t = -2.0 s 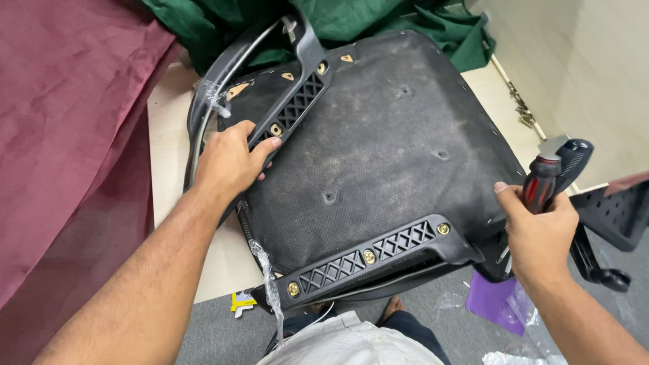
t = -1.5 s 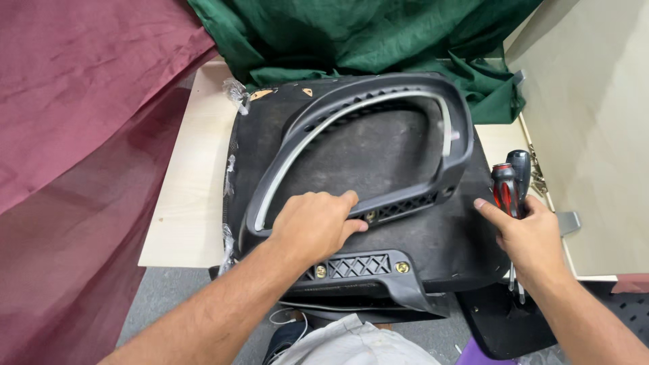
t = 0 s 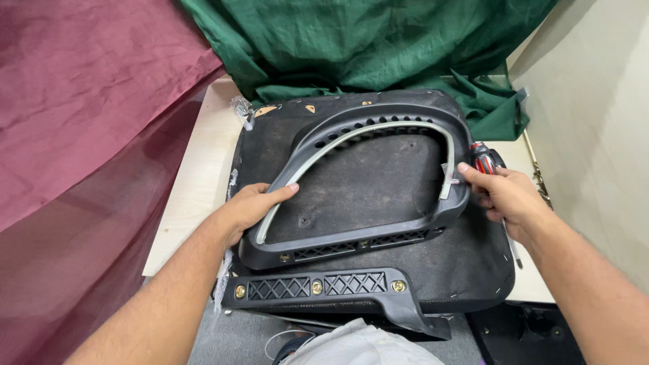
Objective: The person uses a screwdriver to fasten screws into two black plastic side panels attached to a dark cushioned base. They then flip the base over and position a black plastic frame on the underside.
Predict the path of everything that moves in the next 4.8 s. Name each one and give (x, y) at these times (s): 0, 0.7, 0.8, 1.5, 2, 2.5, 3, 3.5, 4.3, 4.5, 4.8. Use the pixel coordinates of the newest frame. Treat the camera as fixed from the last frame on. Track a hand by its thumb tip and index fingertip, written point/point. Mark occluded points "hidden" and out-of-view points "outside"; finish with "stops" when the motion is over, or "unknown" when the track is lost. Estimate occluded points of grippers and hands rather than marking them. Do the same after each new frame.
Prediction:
black plastic loop armrest: (361, 239) (324, 112) (326, 128) (324, 141) (313, 161) (306, 167) stops
red and black screwdriver: (488, 170) (561, 132) (535, 176) (524, 147) (447, 122) (413, 124) (409, 121) (402, 123) (398, 125) (406, 131) (408, 128)
left hand: (295, 188)/(279, 196) (256, 170)/(243, 133) (252, 186)/(249, 155) (241, 182)/(236, 159) (265, 214)/(233, 166) (362, 187)/(373, 132) (357, 192)/(375, 132) (358, 193)/(375, 133) stops
right hand: (465, 170)/(474, 183) (520, 141)/(510, 135) (495, 173)/(487, 166) (509, 153)/(524, 131) (439, 126)/(467, 90) (405, 131)/(425, 87) (402, 131)/(418, 88) (392, 131)/(404, 87) (393, 126)/(392, 94) (404, 120)/(411, 89) (405, 119)/(413, 87)

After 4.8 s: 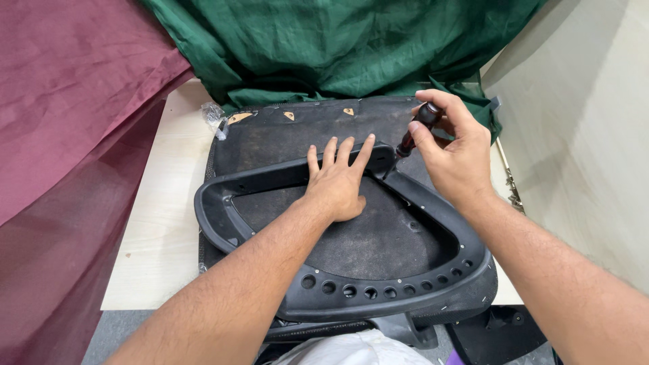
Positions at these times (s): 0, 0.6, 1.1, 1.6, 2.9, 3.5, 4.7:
red and black screwdriver: (413, 136) (404, 134) (400, 137) (396, 129) (391, 130) (396, 122) (396, 124)
left hand: (356, 202)/(369, 137) (356, 204)/(370, 137) (360, 209)/(372, 138) (386, 157)/(384, 113) (406, 136)/(389, 119) (409, 134)/(394, 114) (411, 131)/(393, 111)
right hand: (410, 126)/(419, 94) (401, 125)/(410, 94) (401, 124)/(409, 96) (389, 128)/(397, 100) (395, 117)/(392, 99) (401, 109)/(396, 91) (402, 113)/(397, 96)

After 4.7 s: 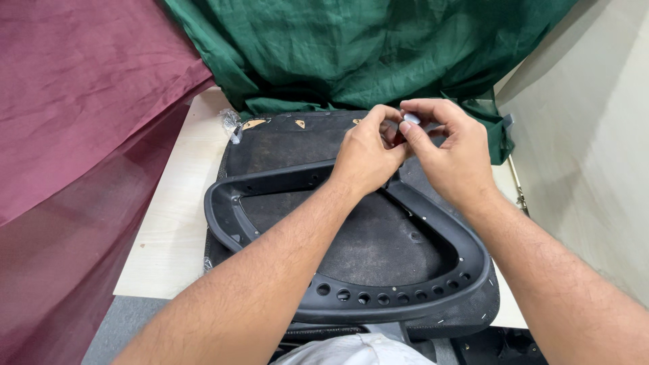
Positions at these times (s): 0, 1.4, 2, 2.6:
right hand: (408, 125)/(404, 107) (420, 127)/(419, 108) (412, 135)/(411, 113) (410, 132)/(407, 114)

